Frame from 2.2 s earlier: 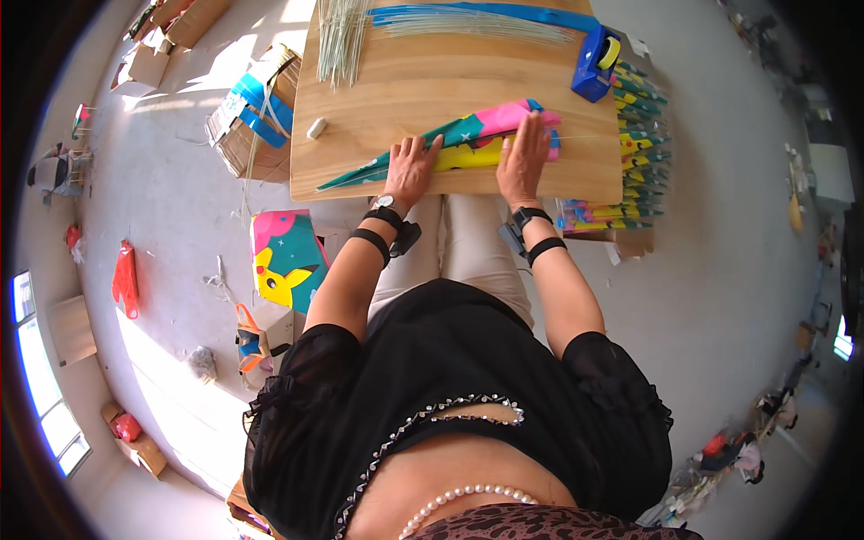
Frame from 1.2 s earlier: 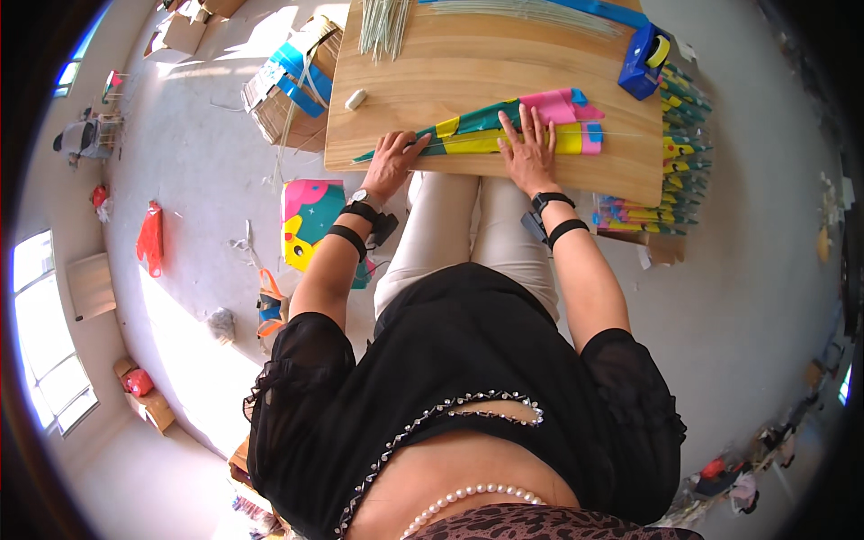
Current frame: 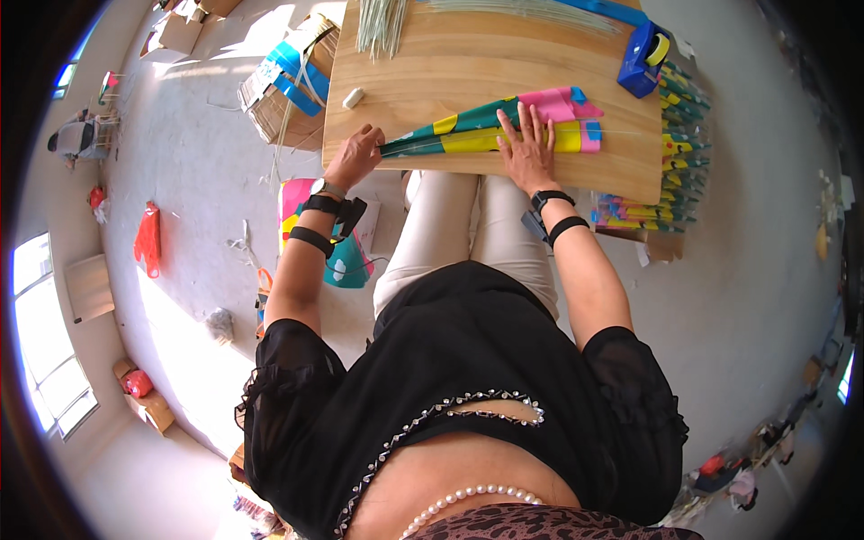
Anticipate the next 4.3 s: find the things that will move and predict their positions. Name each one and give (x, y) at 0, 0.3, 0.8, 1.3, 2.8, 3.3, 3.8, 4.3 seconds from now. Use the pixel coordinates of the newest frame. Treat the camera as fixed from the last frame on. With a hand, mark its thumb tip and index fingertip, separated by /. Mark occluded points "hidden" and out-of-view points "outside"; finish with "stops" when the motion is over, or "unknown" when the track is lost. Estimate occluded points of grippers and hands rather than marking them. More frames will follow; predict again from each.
left hand: (375, 149)/(380, 143) (383, 146)/(387, 138) (383, 149)/(384, 144) (367, 150)/(371, 139) (472, 122)/(466, 106) (486, 122)/(474, 103) stops

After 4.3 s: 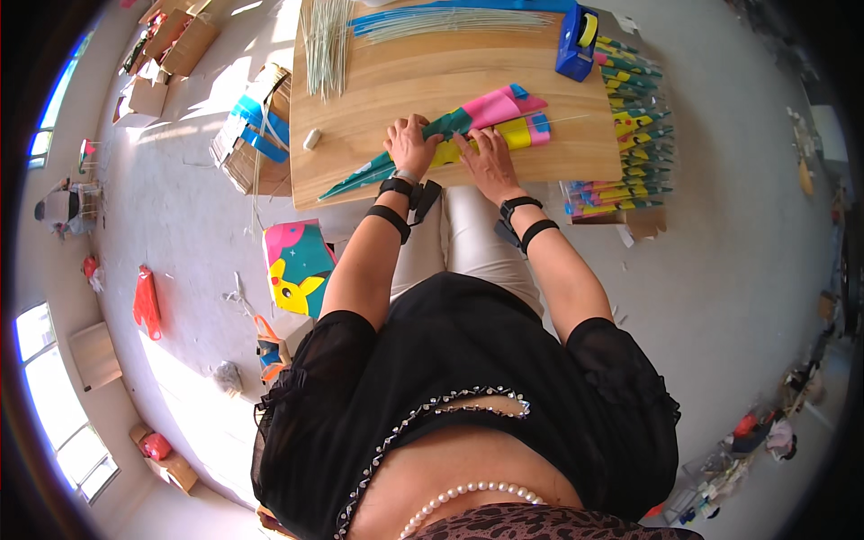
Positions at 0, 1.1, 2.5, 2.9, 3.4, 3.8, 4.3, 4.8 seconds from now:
colorful folded cartoon kite: (445, 139) (448, 139) (449, 149) (450, 152) (442, 156) stops
left hand: (439, 138)/(425, 122) (434, 141)/(431, 129) (421, 180)/(437, 157) (425, 182)/(439, 163) (427, 182)/(441, 166) (414, 189)/(426, 169) (353, 197)/(349, 190) (350, 214)/(352, 201)
right hand: (463, 156)/(456, 133) (464, 156)/(461, 132) (472, 163)/(504, 117) (506, 155)/(543, 115) (451, 181)/(449, 139) (459, 179)/(455, 140) unknown

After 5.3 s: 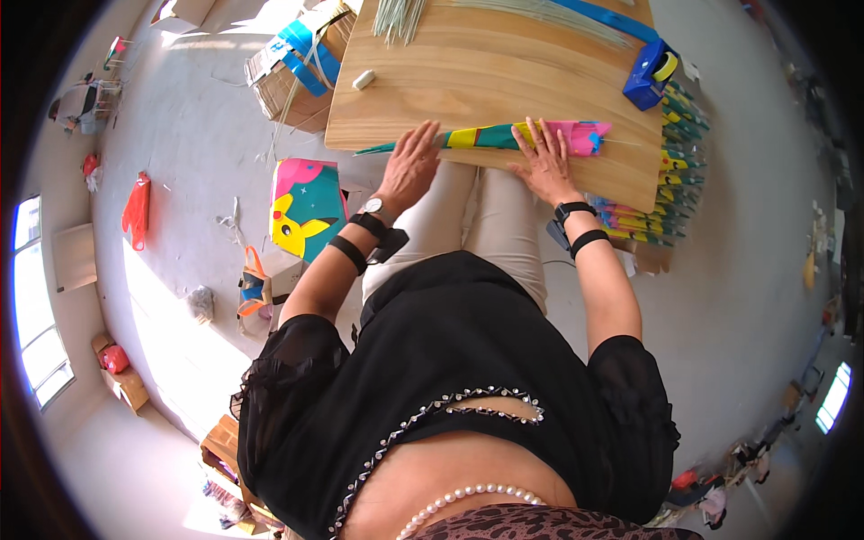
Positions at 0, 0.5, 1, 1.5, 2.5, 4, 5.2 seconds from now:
colorful folded cartoon kite: (486, 136) (491, 139) (490, 144) (487, 145) (566, 110) (566, 105) (566, 256)
clear plastic sleeve: hidden hidden hidden hidden hidden outside (514, 82)
left hand: (437, 163)/(441, 134) (475, 176)/(483, 139) (443, 172)/(465, 154) (428, 151)/(447, 138) outside outside (503, 153)/(505, 140)

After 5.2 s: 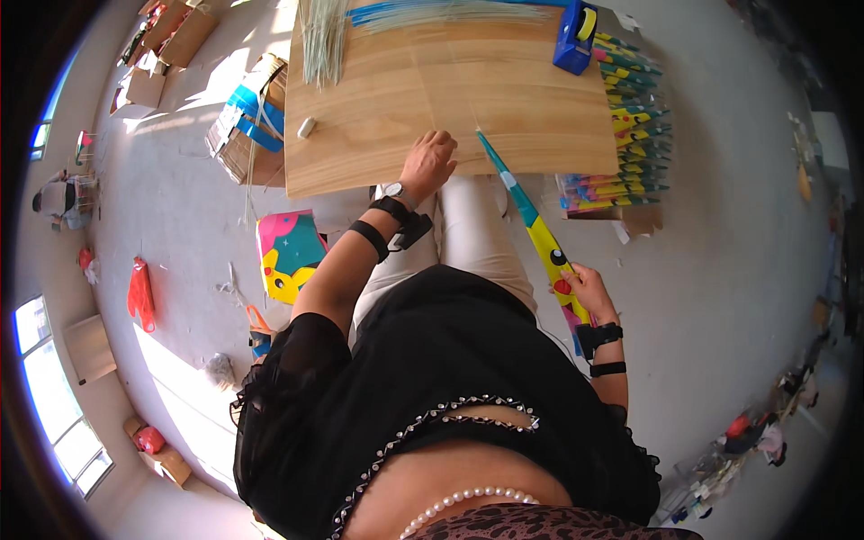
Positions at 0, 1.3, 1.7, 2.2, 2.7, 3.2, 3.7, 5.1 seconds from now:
colorful folded cartoon kite: (543, 240) (542, 247) (543, 252) (549, 243) (548, 233) (511, 136) (506, 146) (466, 131)
clear plastic sleeve: (443, 88) (457, 79) (458, 86) (446, 88) (454, 81) (462, 86) (462, 80) (430, 90)
left hand: (452, 159)/(450, 145) (471, 141)/(468, 138) (472, 138)/(468, 134) (481, 144)/(479, 139) (495, 161)/(496, 148) (524, 173)/(522, 162) (509, 145)/(504, 160) (475, 161)/(488, 163)
right hand: (562, 270)/(557, 272) (561, 278)/(554, 279) (564, 281)/(557, 283) (567, 276)/(560, 279) (562, 260)/(557, 262) (529, 169)/(528, 169) (516, 167)/(520, 174) (519, 194)/(519, 189)

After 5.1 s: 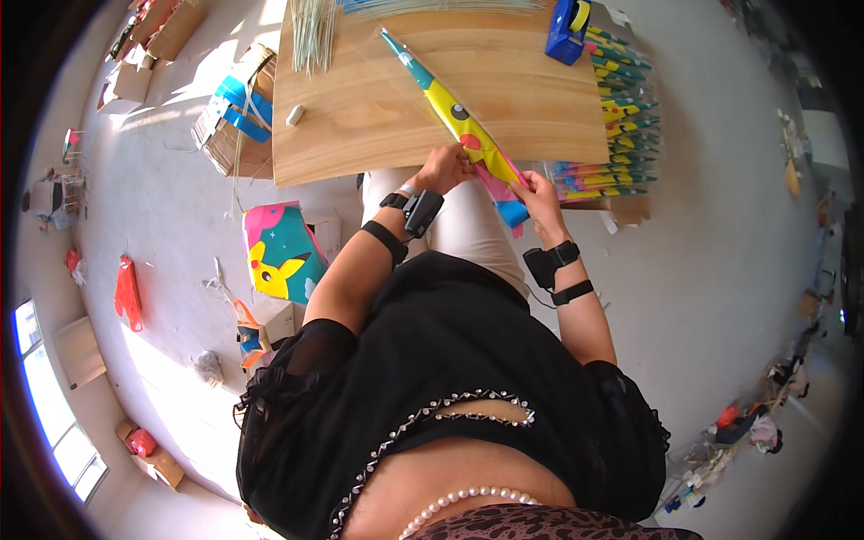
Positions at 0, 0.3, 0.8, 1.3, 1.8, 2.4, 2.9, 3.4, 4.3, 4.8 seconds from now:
colorful folded cartoon kite: (456, 119) (459, 102) (528, 57) (493, 87) (493, 96) (490, 84) (473, 60) (475, 65) (465, 70) (462, 82)
clear plastic sleeve: (421, 78) (439, 76) (527, 44) (493, 75) (492, 84) (488, 84) (474, 66) (477, 74) (466, 88) (462, 95)
left hand: (465, 149)/(478, 151) (480, 157)/(493, 162) (517, 132)/(531, 133) (488, 147)/(491, 153) (489, 149)/(491, 157) (492, 155)/(498, 163) (488, 169)/(493, 179) (493, 182)/(495, 195) (459, 196)/(455, 195) (479, 215)/(479, 203)
right hand: (509, 182)/(509, 177) (508, 168)/(515, 159) (542, 148)/(551, 144) (507, 156)/(523, 153) (512, 225)/(504, 220) (515, 219)/(508, 213) (506, 190)/(516, 176) (508, 189)/(522, 171) (493, 190)/(487, 187) (483, 195)/(478, 187)

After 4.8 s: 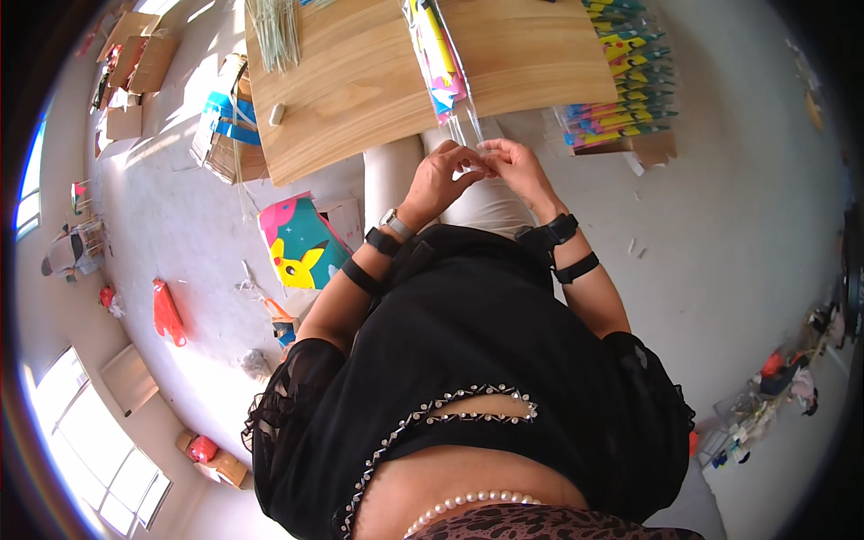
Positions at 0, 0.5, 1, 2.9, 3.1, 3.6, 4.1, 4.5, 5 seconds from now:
colorful folded cartoon kite: (435, 40) (436, 42) (439, 41) (427, 29) (429, 28) (430, 31) (436, 38) (428, 20) hidden
left hand: (483, 177)/(480, 165) (487, 172)/(480, 164) (490, 174)/(484, 166) (448, 180)/(439, 151) (454, 180)/(454, 164) (452, 178)/(455, 172) (451, 183)/(453, 176) (445, 169)/(445, 162) unknown
right hand: (485, 154)/(479, 147) (491, 155)/(485, 138) (494, 153)/(490, 133) (489, 156)/(471, 152) (494, 155)/(477, 148) (495, 158)/(484, 148) (497, 170)/(493, 163) (502, 148)/(501, 140) unknown

